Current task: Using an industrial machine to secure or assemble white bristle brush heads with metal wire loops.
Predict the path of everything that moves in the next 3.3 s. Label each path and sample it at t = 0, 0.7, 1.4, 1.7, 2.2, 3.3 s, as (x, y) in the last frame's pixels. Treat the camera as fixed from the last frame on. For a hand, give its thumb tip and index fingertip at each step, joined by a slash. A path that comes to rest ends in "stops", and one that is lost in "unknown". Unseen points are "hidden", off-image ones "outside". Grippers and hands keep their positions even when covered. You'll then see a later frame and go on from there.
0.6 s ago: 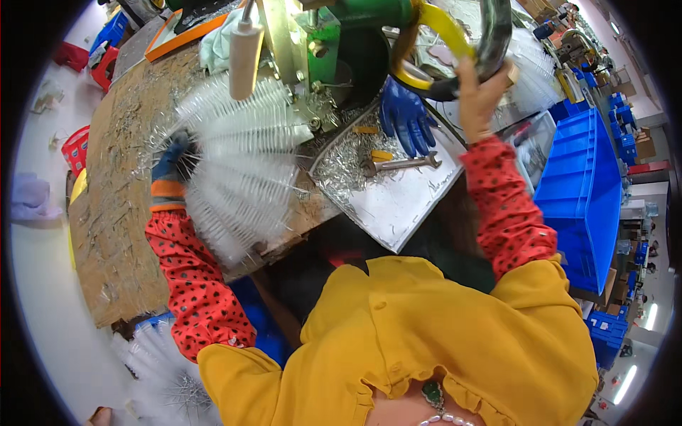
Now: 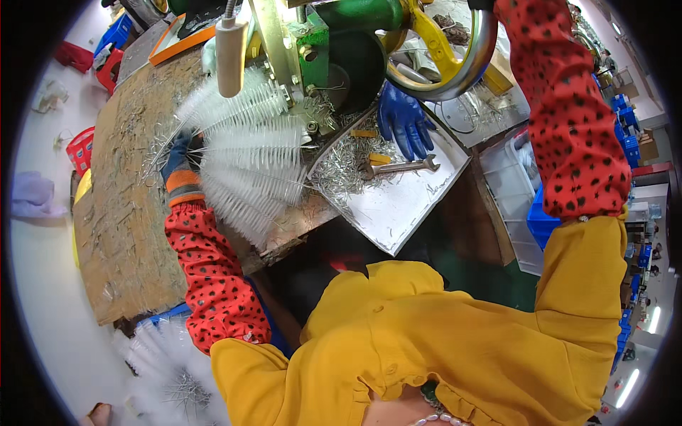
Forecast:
left hand: (181, 131)/(188, 127) (171, 138)/(185, 131) (167, 138)/(182, 135) (168, 135)/(181, 133) (167, 137)/(179, 135) (180, 144)/(176, 148)
right hand: outside (462, 9)/(474, 5) outside (462, 33)/(480, 29) outside outside

